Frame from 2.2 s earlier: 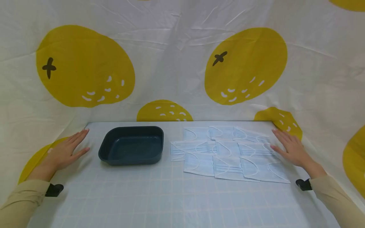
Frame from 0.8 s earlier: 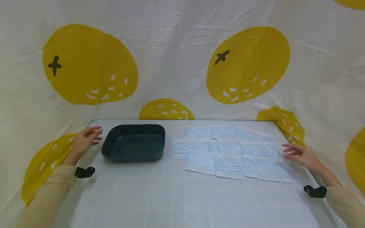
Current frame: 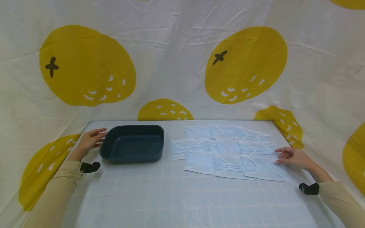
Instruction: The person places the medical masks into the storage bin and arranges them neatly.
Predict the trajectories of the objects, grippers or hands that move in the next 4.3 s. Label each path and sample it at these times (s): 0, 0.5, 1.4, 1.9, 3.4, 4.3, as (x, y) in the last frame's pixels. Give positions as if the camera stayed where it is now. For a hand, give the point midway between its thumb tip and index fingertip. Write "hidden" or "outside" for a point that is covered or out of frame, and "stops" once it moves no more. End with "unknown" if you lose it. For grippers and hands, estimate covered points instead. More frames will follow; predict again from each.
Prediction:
light blue medical mask: (263, 168) (263, 168) (263, 168) (262, 167) (263, 156) (248, 154)
right hand: (277, 158) (277, 160) (278, 162) (280, 160) (281, 151) (266, 146)

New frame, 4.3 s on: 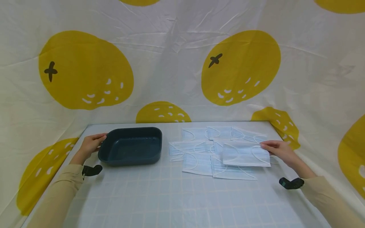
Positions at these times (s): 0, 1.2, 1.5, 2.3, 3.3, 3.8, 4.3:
light blue medical mask: (245, 154) (216, 150) (209, 150) (191, 145) (169, 140) (160, 137) (151, 136)
right hand: (262, 146) (231, 141) (225, 140) (208, 136) (186, 132) (176, 129) (167, 127)

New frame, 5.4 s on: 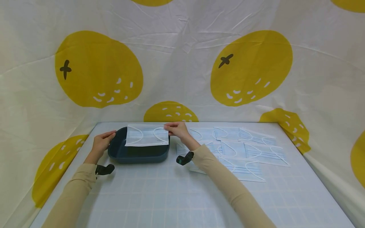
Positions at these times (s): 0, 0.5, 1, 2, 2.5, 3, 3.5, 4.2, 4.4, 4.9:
light blue medical mask: (147, 136) (142, 137) (138, 140) (138, 143) (138, 144) stops
right hand: (163, 126) (156, 127) (153, 129) (149, 133) (149, 134) (150, 134) (151, 133) (158, 132) (163, 133) (171, 136)

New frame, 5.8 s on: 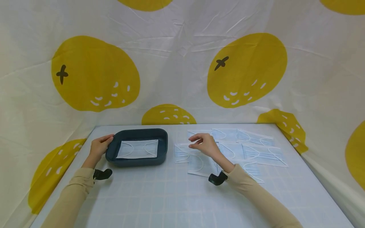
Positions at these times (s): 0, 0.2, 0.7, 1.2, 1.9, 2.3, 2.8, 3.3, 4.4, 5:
right hand: (189, 144) (195, 145) (208, 151) (220, 151) (238, 149) (246, 152) (252, 158) (256, 163) (256, 165) (259, 162)

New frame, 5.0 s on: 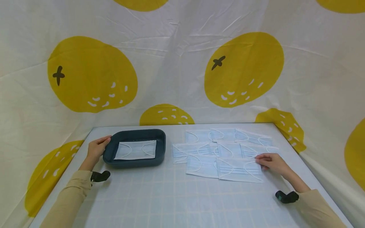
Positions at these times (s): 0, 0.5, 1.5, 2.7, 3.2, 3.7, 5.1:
light blue medical mask: (239, 170) (239, 169) (235, 159) (227, 152) (221, 149) (211, 146) (186, 135)
right hand: (257, 162) (257, 160) (254, 152) (244, 142) (237, 139) (227, 136) (200, 124)

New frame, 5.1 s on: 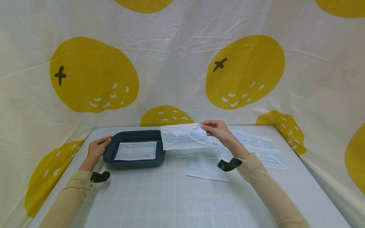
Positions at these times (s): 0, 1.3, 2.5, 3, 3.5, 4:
light blue medical mask: (186, 137) (154, 139) (135, 141) (133, 142) (131, 144) (130, 147)
right hand: (201, 126) (168, 128) (149, 130) (146, 132) (144, 133) (142, 136)

